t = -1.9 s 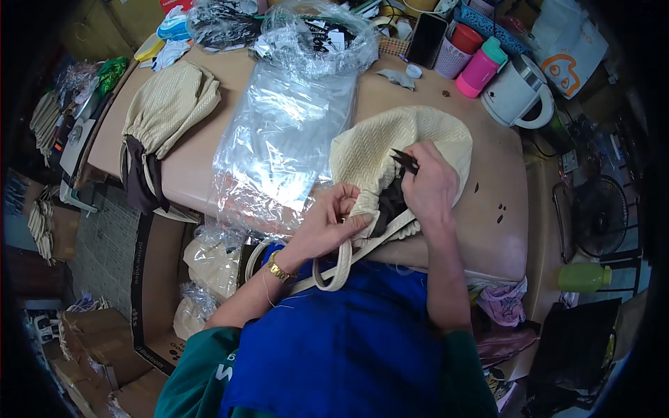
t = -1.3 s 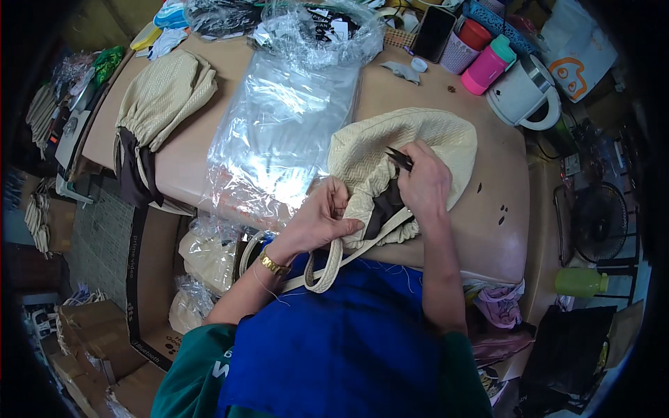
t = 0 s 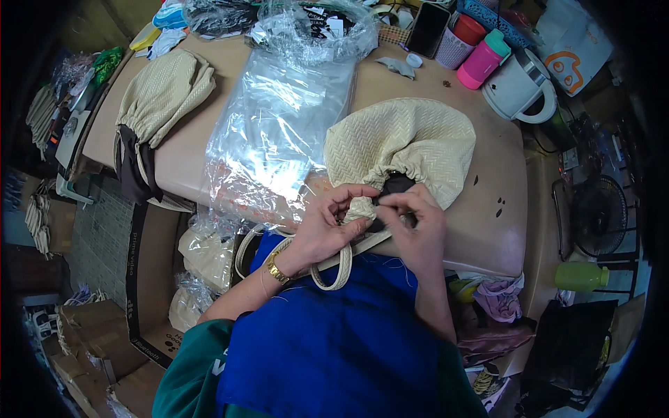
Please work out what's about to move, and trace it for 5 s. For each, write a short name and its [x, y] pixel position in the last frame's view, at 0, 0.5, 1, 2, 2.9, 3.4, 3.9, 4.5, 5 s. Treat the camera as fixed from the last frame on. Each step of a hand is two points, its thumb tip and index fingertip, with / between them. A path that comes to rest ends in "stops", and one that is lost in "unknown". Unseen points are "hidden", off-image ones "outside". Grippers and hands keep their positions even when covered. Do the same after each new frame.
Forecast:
black thread snips: [406, 218] [400, 217] [410, 223] [403, 222] [403, 224] [407, 235] [378, 244] [377, 244] [382, 223]
left hand: [370, 222]/[374, 192] [369, 220]/[371, 201] [367, 223]/[372, 203] [363, 223]/[371, 200] [358, 231]/[372, 180] [353, 234]/[369, 172] [344, 233]/[366, 172] [340, 228]/[369, 173] [349, 228]/[360, 195]
right hand: [383, 209]/[390, 208] [378, 209]/[387, 210] [392, 222]/[402, 208] [382, 220]/[386, 206] [377, 220]/[389, 197] [378, 228]/[384, 209] [368, 224]/[369, 216] [371, 230]/[368, 213] [376, 215]/[375, 209]

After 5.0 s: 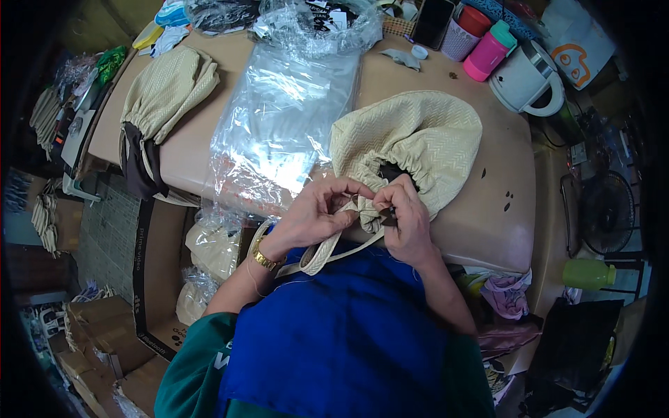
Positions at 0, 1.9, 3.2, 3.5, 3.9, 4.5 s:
cream woven drawstring bag: [406, 148] [418, 134] [376, 126] stops
black thread snips: [388, 216] [444, 217] [438, 211] [438, 208] [434, 222] [413, 220]
left hand: [355, 221]/[366, 188] [377, 167]/[394, 166] [380, 221]/[397, 194] [391, 213]/[399, 196] [387, 205]/[386, 202] [390, 227]/[383, 222]
right hand: [382, 208]/[381, 202] [431, 212]/[455, 194] [403, 218]/[403, 198] [404, 215]/[404, 196] [413, 221]/[426, 206] [416, 226]/[421, 212]

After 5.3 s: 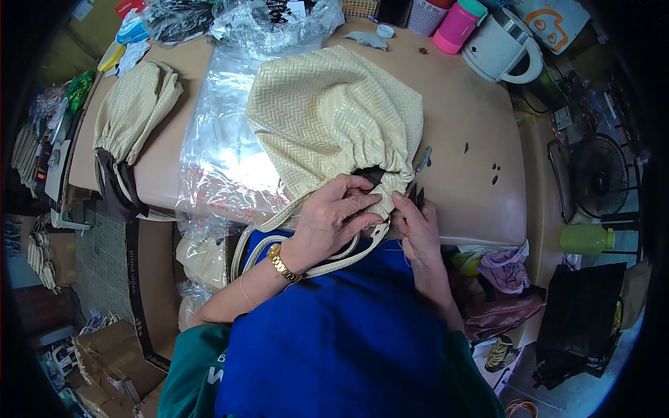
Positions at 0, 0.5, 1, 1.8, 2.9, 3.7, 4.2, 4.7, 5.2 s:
cream woven drawstring bag: [336, 121] [336, 123] [334, 125] [323, 138] [323, 138] [336, 127] [340, 124] [317, 37] [317, 115]
black thread snips: [416, 198] [416, 198] [424, 197] [439, 133] [439, 133] [439, 133] [439, 133] [432, 117] [423, 100]
left hand: [377, 220]/[377, 196] [375, 215]/[373, 212] [376, 223]/[364, 194] [248, 197]/[251, 184] outside [346, 193]/[317, 172] [338, 195]/[322, 174] [254, 165]/[282, 132] [296, 171]/[296, 156]
right hand: [394, 192]/[393, 201] [395, 193]/[401, 203] [400, 192]/[403, 200] [430, 157]/[455, 129] [424, 168]/[420, 161] [450, 160]/[454, 163] [389, 173]/[416, 141] [445, 153]/[440, 114] [420, 120]/[428, 100]

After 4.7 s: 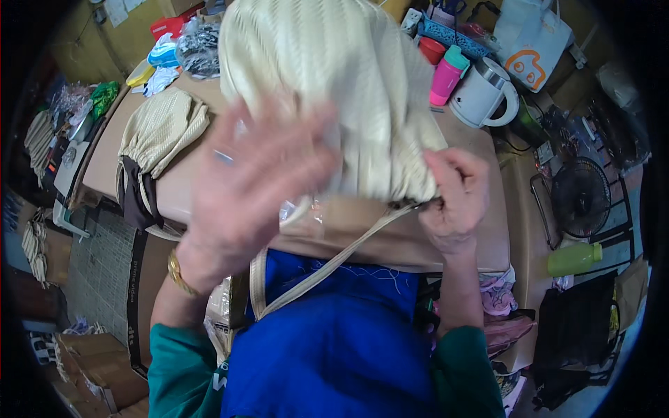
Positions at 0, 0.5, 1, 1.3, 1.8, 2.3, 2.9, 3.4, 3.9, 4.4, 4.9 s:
cream woven drawstring bag: [329, 94] [324, 158] [327, 167] [330, 168] [330, 170] [330, 170] [334, 168] [339, 165] [334, 171] [326, 183] [328, 191]
black thread snips: [418, 160] [411, 146] [415, 140] stops
left hand: [284, 180]/[310, 155] [305, 202]/[305, 190] [299, 183]/[293, 200] [301, 181]/[297, 200] [300, 183]/[303, 198] [301, 179]/[299, 199] [314, 179]/[310, 193] [324, 176]/[321, 184] [322, 199]/[315, 199] [291, 246]/[304, 231] [270, 133]/[269, 143]
right hand: [421, 182]/[414, 151] [409, 164]/[415, 146] [370, 196]/[369, 197] [370, 190]/[371, 200] [368, 192]/[372, 202] [377, 182]/[375, 199] [368, 185]/[370, 181] [244, 276]/[239, 267] [414, 288]/[416, 279] [407, 192]/[408, 183] [389, 153]/[379, 153]

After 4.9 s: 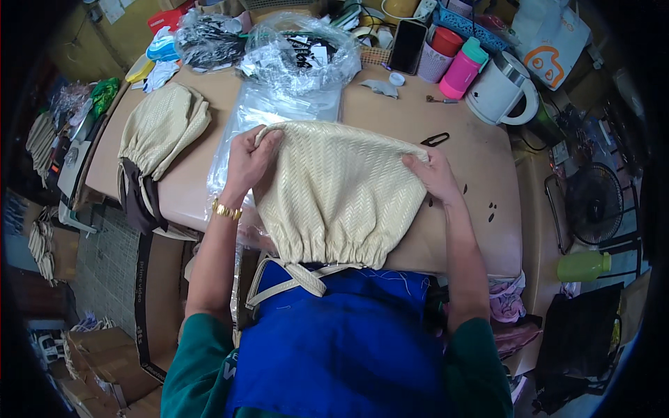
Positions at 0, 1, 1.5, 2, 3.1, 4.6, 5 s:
cream woven drawstring bag: [340, 192] [348, 188] [352, 165] [461, 219] [442, 214] [436, 208] [436, 207]
thin metal awl: [444, 101] [445, 104] [337, 236] hidden hidden [407, 245] [409, 241]
left hand: [278, 131]/[276, 141] [299, 260]/[275, 230] [299, 227]/[289, 204] [365, 238]/[380, 227] [364, 235]/[371, 219] [367, 245]/[371, 227] [368, 248]/[373, 228]
right hand: [406, 155]/[395, 152] [446, 110]/[449, 105] [350, 241]/[347, 216] [435, 195]/[440, 191] [408, 250]/[401, 234] [433, 258]/[421, 244] [433, 247]/[423, 236]

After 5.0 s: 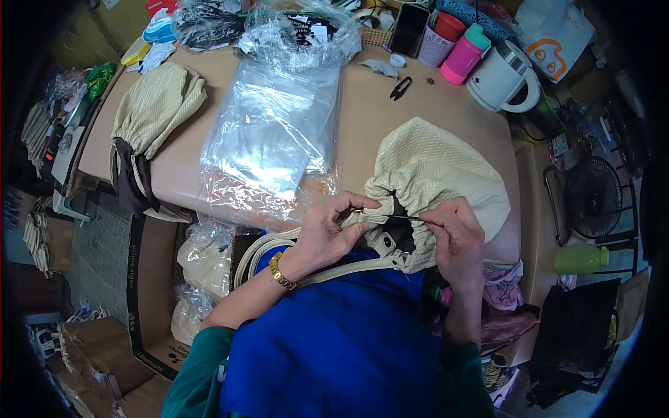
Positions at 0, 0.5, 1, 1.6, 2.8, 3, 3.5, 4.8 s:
right hand: [434, 225]/[424, 213] [438, 233]/[426, 217] [442, 234]/[424, 221] [435, 221]/[424, 213] [432, 228]/[415, 214] [431, 222]/[417, 218] [433, 231]/[418, 219] [423, 213]/[417, 213]

